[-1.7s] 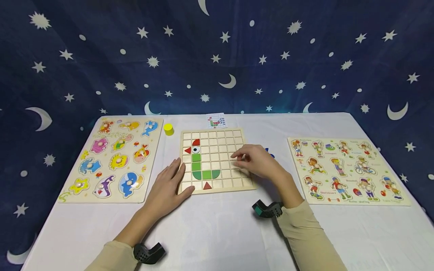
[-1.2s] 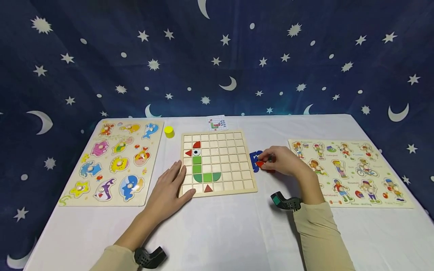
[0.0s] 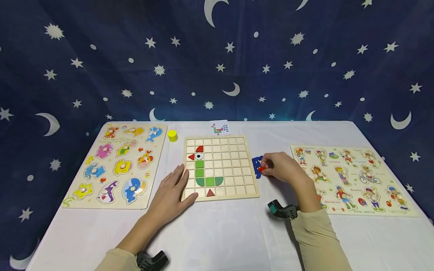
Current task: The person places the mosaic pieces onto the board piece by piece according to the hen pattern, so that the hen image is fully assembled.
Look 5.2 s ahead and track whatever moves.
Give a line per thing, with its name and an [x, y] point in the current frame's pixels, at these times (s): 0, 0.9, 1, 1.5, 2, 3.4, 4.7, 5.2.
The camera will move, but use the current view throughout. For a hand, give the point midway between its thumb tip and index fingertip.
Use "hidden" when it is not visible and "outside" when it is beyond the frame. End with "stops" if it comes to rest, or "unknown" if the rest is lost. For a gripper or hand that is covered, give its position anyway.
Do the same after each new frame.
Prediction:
red quarter-circle mosaic piece: [262, 169] [228, 163] [224, 165] [210, 170] stops
right hand: [265, 172] [229, 166] [225, 168] [213, 171] [211, 172] [211, 171] [268, 166] [267, 166]

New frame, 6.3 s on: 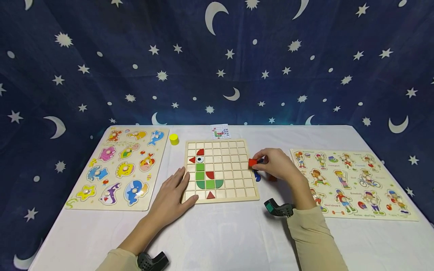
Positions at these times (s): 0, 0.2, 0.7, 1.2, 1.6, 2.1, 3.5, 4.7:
red square mosaic piece: [252, 163] [241, 166] [221, 174] stops
right hand: [254, 165] [243, 168] [223, 175] [221, 174] [221, 175] [221, 176] [223, 173] [277, 181]

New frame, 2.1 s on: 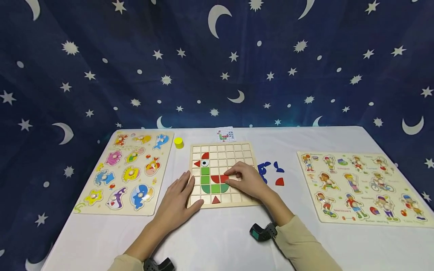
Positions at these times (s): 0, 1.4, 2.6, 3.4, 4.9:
red quarter-circle mosaic piece: [280, 182] [280, 182] [280, 182] [279, 182] [239, 174]
right hand: [226, 179] [228, 177] [284, 185] [283, 185] [242, 173]

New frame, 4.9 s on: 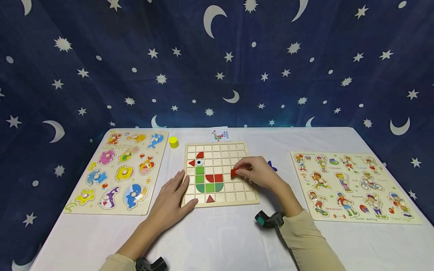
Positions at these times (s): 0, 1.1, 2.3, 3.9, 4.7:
right hand: [236, 172] [228, 177] [228, 178] [275, 172] [276, 174]

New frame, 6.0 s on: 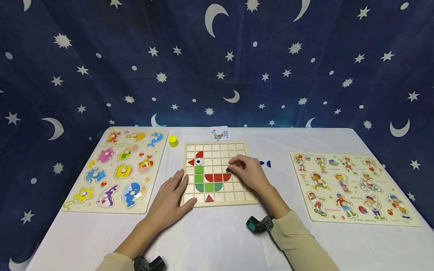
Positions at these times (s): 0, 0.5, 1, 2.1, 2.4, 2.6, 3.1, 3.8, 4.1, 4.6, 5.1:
blue half-round mosaic piece: [269, 163] [269, 163] [269, 163] [269, 163] [269, 163] [269, 163] [272, 163] [265, 156] [269, 151] [257, 156] [239, 160]
right hand: [230, 167] [229, 168] [228, 169] [250, 154] [267, 158] [270, 162] [271, 166] [266, 154] [264, 151] [256, 152] [242, 158]

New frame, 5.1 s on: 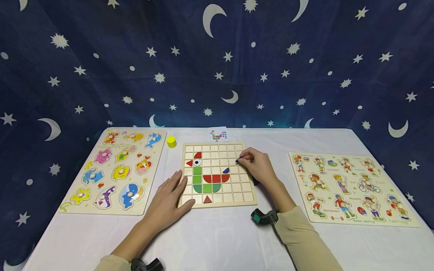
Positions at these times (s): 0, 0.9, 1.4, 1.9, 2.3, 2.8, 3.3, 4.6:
blue half-round mosaic piece: [259, 164] [259, 164] [259, 164] [259, 164] [259, 164] [259, 164] [259, 165] [242, 161]
right hand: [241, 159] [236, 162] [234, 161] [233, 163] [234, 163] [259, 160] [261, 166] [245, 160]

